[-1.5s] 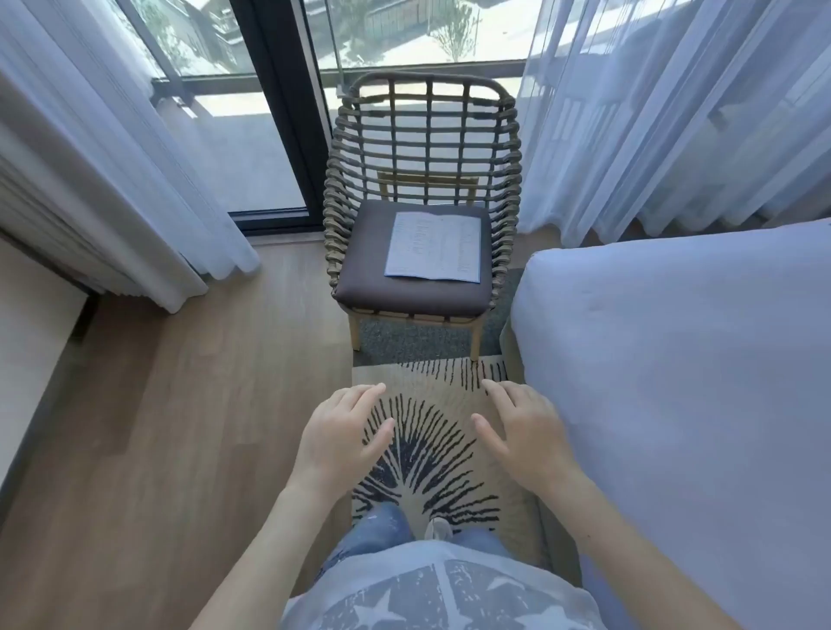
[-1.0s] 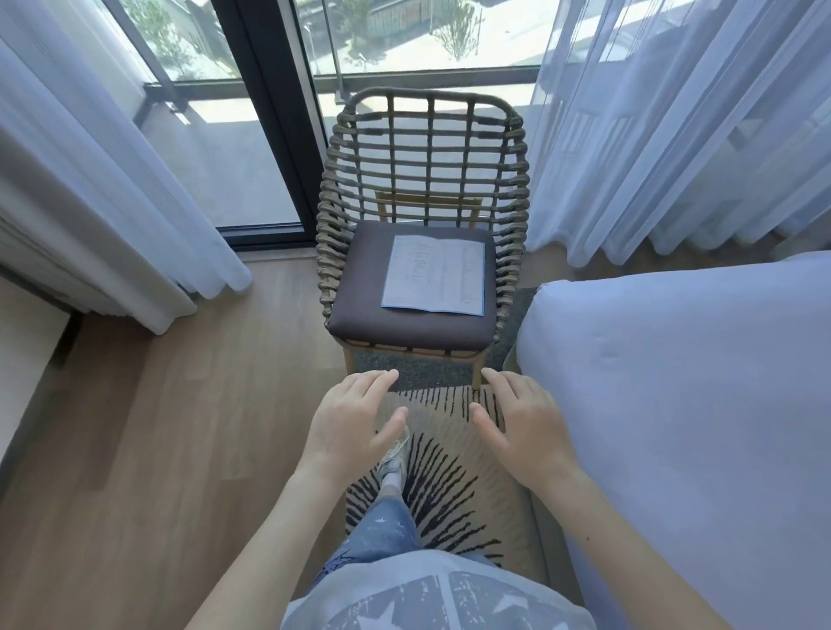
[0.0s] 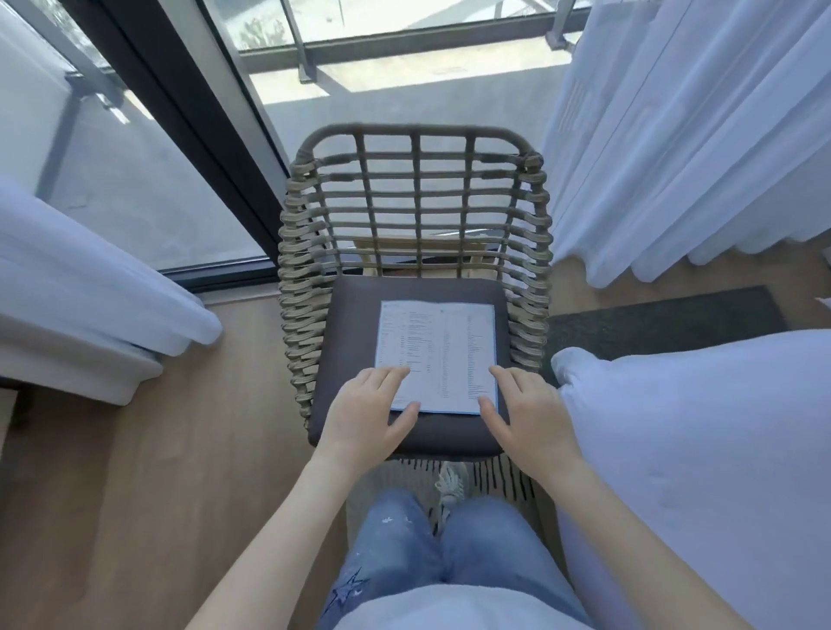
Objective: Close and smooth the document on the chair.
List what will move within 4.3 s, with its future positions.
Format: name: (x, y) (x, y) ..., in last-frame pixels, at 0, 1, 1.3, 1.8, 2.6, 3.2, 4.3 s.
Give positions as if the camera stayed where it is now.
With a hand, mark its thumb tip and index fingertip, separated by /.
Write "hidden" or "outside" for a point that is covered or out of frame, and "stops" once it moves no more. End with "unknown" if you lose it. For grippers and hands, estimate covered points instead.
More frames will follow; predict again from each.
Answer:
blue-bordered white brochure: (436, 356) (436, 356) (434, 357) (432, 359) (431, 359) (417, 355) (452, 352)
left hand: (412, 403)/(404, 371) (422, 356)/(421, 335) (419, 360)/(418, 339) (399, 363)/(396, 341) (388, 369)/(375, 341) (376, 360)/(370, 336) (470, 359)/(471, 339)
right hand: (487, 401)/(497, 375) (445, 351)/(448, 334) (445, 355)/(448, 337) (464, 362)/(465, 345) (471, 384)/(497, 358) (455, 382)/(478, 355) (481, 388)/(500, 369)

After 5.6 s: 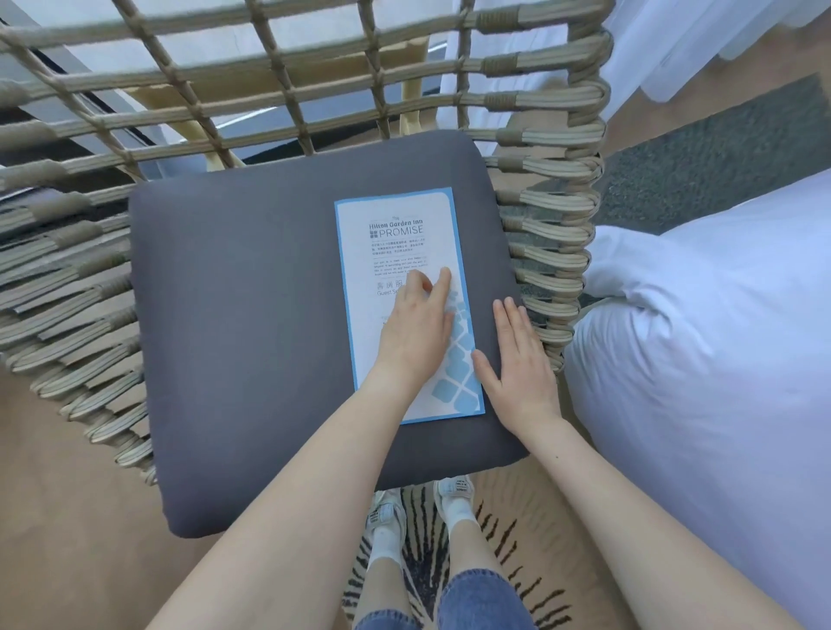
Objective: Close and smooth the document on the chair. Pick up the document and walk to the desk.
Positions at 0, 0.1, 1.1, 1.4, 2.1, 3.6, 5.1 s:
left hand: (446, 308)/(442, 267) (438, 314)/(433, 269) (395, 329)/(378, 288) (379, 259)/(365, 214) (381, 249)/(364, 210) (379, 369)/(370, 324) unknown
right hand: (478, 348)/(502, 302) (478, 346)/(498, 297) (425, 330)/(430, 287) (421, 254)/(425, 205) (404, 240)/(414, 198) (442, 357)/(444, 303) unknown

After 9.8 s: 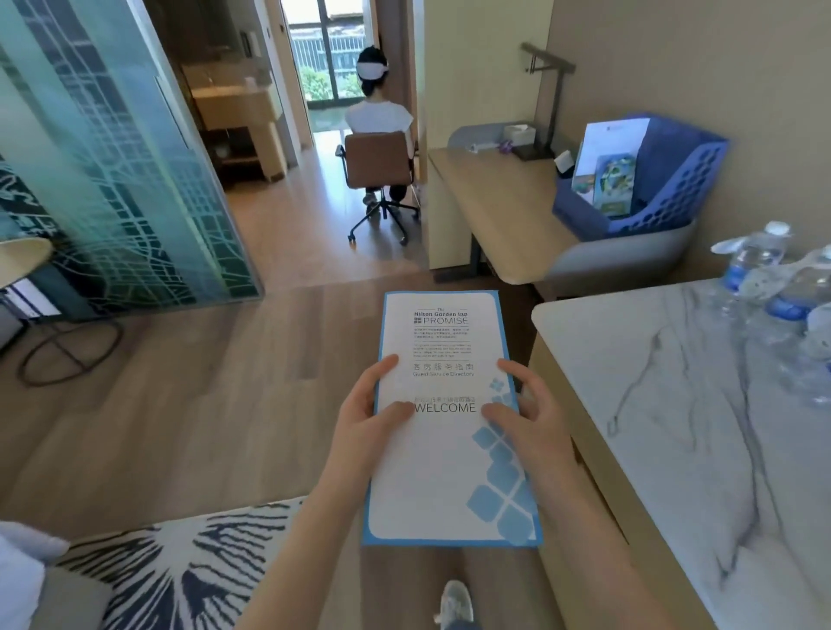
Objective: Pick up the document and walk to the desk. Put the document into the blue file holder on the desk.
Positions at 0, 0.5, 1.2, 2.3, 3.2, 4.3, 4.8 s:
blue-bordered white brochure: (447, 409) (432, 250) (493, 192) (592, 137) (611, 165) (607, 169) (611, 162)
left hand: (407, 409)/(400, 362) (412, 247)/(409, 221) (482, 190)/(493, 171) (571, 139)/(590, 120) (590, 176)/(600, 161) (589, 187)/(600, 165) (588, 180)/(597, 160)
right hand: (482, 408)/(497, 369) (454, 253)/(465, 229) (507, 200)/(523, 189) (598, 157)/(624, 137) (621, 189)/(632, 159) (619, 190)/(629, 159) (626, 187)/(637, 158)

